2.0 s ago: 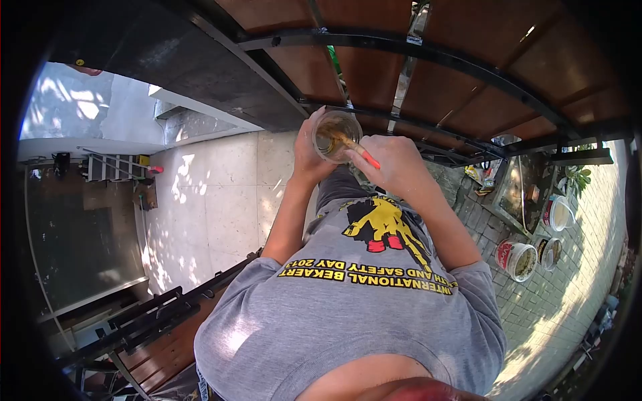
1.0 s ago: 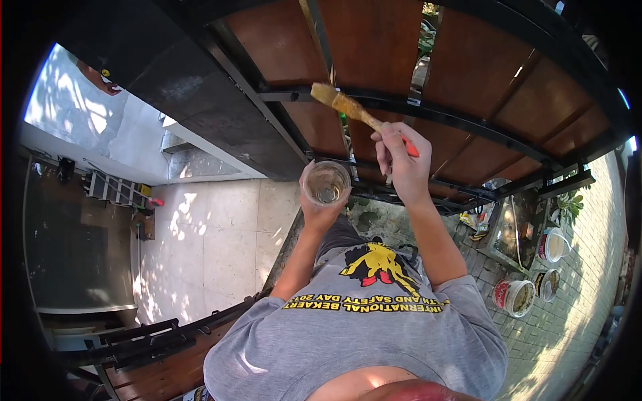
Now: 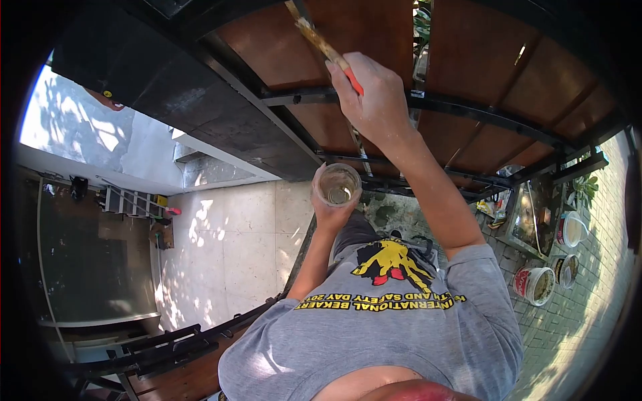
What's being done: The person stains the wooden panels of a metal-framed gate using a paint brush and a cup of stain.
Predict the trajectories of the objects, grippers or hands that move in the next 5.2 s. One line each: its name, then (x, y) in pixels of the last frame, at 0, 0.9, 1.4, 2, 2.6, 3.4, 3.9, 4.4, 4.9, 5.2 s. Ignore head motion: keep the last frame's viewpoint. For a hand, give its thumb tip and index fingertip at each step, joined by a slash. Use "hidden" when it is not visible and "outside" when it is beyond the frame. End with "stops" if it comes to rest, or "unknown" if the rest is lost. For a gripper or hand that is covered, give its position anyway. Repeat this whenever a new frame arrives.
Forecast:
clear plastic cup of stain: (338, 186) (332, 187) (334, 184) (333, 184) (329, 186) (332, 183) (321, 184) (318, 172) (263, 159) (247, 140)
paint brush with red-tipped handle: (326, 50) (333, 84) (342, 89) (334, 71) (338, 66) (305, 41) (309, 73) (284, 97) (238, 83) (217, 89)
left hand: (359, 194)/(325, 165) (354, 196)/(320, 169) (356, 191)/(323, 164) (355, 194)/(321, 168) (350, 193)/(315, 168) (351, 192)/(318, 165) (339, 191)/(306, 168) (335, 180)/(306, 156) (277, 167)/(255, 143) (257, 150)/(241, 124)
right hand: (331, 70)/(350, 80) (331, 97)/(347, 102) (343, 89)/(354, 105) (315, 53)/(349, 79) (326, 63)/(347, 73) (289, 57)/(316, 46) (299, 90)/(312, 82) (290, 113)/(295, 100) (237, 93)/(244, 89) (216, 109)/(214, 98)

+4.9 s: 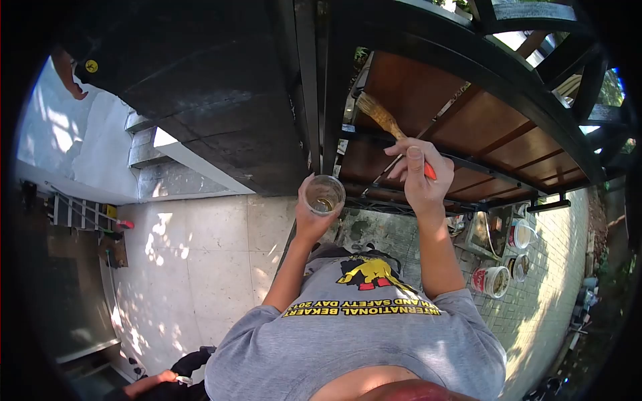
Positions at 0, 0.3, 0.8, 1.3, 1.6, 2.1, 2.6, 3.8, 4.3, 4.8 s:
clear plastic cup of stain: (324, 195) (306, 172) (309, 177) (304, 180) (299, 178) (301, 175) (312, 174) (285, 184) (271, 163) (279, 145)
paint brush with red-tipped handle: (395, 132) (365, 128) (337, 120) (342, 97) (349, 118) (352, 130) (352, 134) (291, 191) (278, 158) (280, 157)
left hand: (343, 207)/(312, 176) (322, 186)/(296, 151) (325, 193)/(304, 155) (320, 194)/(298, 158) (315, 192)/(293, 158) (316, 189)/(295, 154) (325, 190)/(306, 153) (297, 195)/(269, 157) (286, 173)/(250, 142) (291, 159)/(271, 118)
right hand: (404, 149)/(397, 141) (354, 152)/(361, 139) (332, 143)/(338, 115) (333, 121)/(340, 93) (345, 144)/(348, 114) (343, 153)/(348, 129) (347, 159)/(348, 134) (296, 202)/(291, 182) (280, 171)/(283, 159) (280, 161)/(289, 163)

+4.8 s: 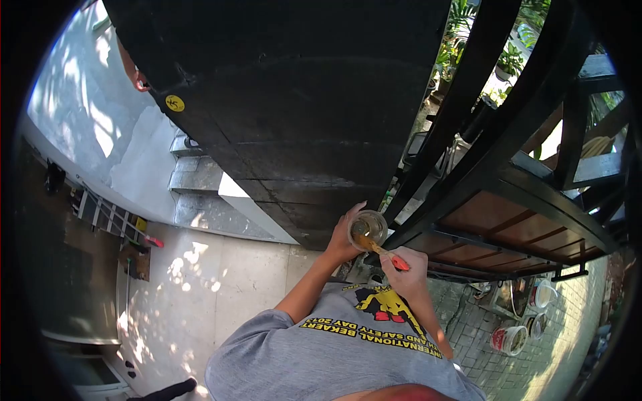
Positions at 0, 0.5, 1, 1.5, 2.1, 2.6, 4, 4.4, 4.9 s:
clear plastic cup of stain: (367, 231) (373, 264) (368, 252) (321, 233) (308, 245) (283, 237) (295, 251) (303, 252) (308, 265)
paint brush with red-tipped handle: (382, 253) (369, 302) (435, 283) (435, 243) (442, 229) (453, 236) (449, 245) (430, 286) (306, 286)
left hand: (376, 244)/(363, 204) (367, 284)/(387, 241) (368, 273)/(376, 234) (329, 254)/(326, 218) (312, 267)/(313, 229) (290, 257)/(288, 220) (299, 273)/(303, 234) (305, 273)/(311, 233) (308, 284)/(317, 240)
right hand: (382, 257)/(388, 259) (365, 314)/(367, 317) (427, 294)/(428, 296) (428, 248)/(431, 257) (438, 236)/(444, 245) (448, 241)/(449, 253) (439, 253)/(440, 263) (424, 302)/(420, 300) (299, 297)/(310, 296)

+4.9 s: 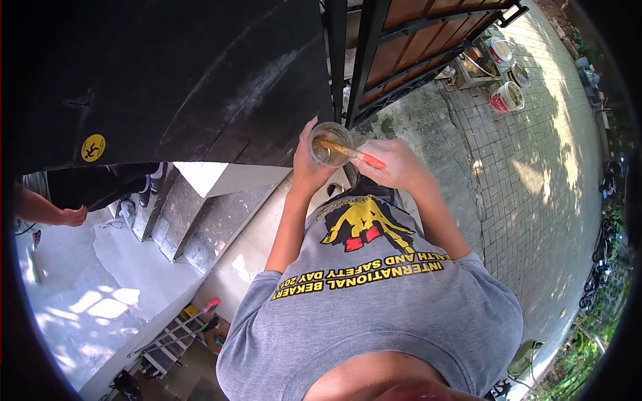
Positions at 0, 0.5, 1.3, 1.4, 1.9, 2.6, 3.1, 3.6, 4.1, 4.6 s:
clear plastic cup of stain: (330, 144) (333, 144) (352, 145) (357, 145) (408, 133) (419, 127) (471, 202) (443, 246) (403, 246) (366, 220)
paint brush with red-tipped handle: (350, 153) (354, 141) (371, 141) (374, 141) (421, 141) (436, 136) (476, 213) (452, 265) (410, 265) (374, 244)
left hand: (346, 158)/(314, 119) (336, 162)/(323, 132) (358, 166)/(349, 132) (359, 168)/(351, 132) (206, 148)/(201, 151) (203, 103)/(203, 107) (278, 58)/(273, 57) (417, 251)/(448, 229) (390, 257)/(412, 234) (357, 233)/(374, 206)
right hand: (357, 166)/(361, 158) (361, 149)/(369, 139) (343, 175)/(359, 114) (344, 172)/(367, 111) (384, 143)/(425, 115) (394, 138)/(447, 109) (449, 200)/(493, 196) (424, 257)/(477, 249) (375, 264)/(439, 247) (353, 240)/(400, 220)

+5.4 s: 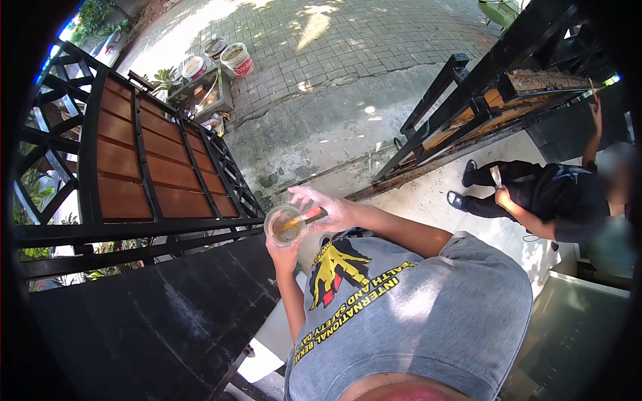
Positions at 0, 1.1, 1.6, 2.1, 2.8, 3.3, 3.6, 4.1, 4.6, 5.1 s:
clear plastic cup of stain: (286, 226) (304, 179) (290, 165) (250, 110) (250, 96) (323, 41) (367, 29) (410, 29) (442, 58) (449, 80)
paint brush with red-tipped handle: (301, 219) (317, 162) (300, 149) (256, 103) (257, 86) (334, 39) (371, 23) (409, 29) (440, 56) (439, 71)
left hand: (306, 229)/(282, 213) (324, 182)/(298, 171) (307, 168)/(284, 157) (259, 121)/(250, 103) (261, 103)/(254, 90) (328, 50)/(328, 38) (366, 38)/(373, 28) (405, 33)/(417, 31) (434, 58)/(447, 62) (439, 74)/(453, 87)
right hand: (309, 234)/(291, 191) (322, 164)/(306, 152) (304, 147)/(295, 139) (261, 108)/(261, 102) (257, 88)/(258, 85) (330, 41)/(331, 37) (367, 27)/(370, 22) (402, 31)/(410, 28) (433, 55)/(440, 57) (434, 69)/(436, 74)

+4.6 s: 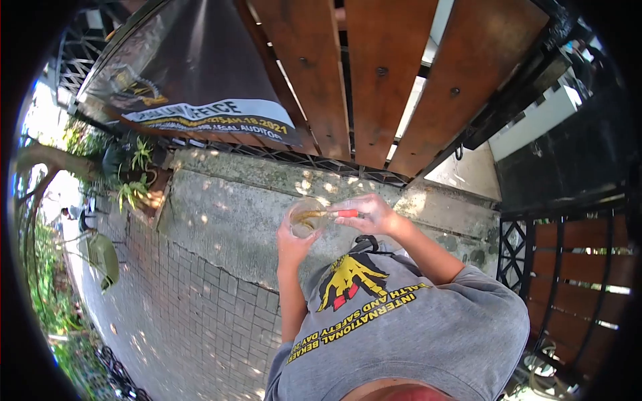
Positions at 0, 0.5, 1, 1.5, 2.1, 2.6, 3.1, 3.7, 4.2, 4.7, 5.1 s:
clear plastic cup of stain: (306, 219) (342, 174) (324, 174) (317, 180) (362, 157) (381, 156) (367, 136) (370, 138) stops
paint brush with red-tipped handle: (329, 214) (373, 183) (337, 186) (312, 196) (388, 185) (469, 158) (519, 93) (515, 63) (503, 50) (475, 36) (530, 62)
left hand: (322, 227)/(303, 207) (350, 193)/(347, 161) (325, 193)/(330, 163) (311, 196)/(322, 173) (359, 177)/(367, 149) (380, 176)/(386, 144) (367, 157)/(371, 128) (370, 159)/(376, 132) stops
right hand: (339, 224)/(332, 210) (382, 188)/(383, 182) (330, 189)/(338, 191) (307, 201)/(311, 204) (393, 196)/(399, 195) (480, 193)/(474, 179) (516, 135)/(508, 114) (493, 73)/(493, 63) (491, 70)/(512, 65) (458, 58)/(479, 48) (515, 74)/(527, 69)

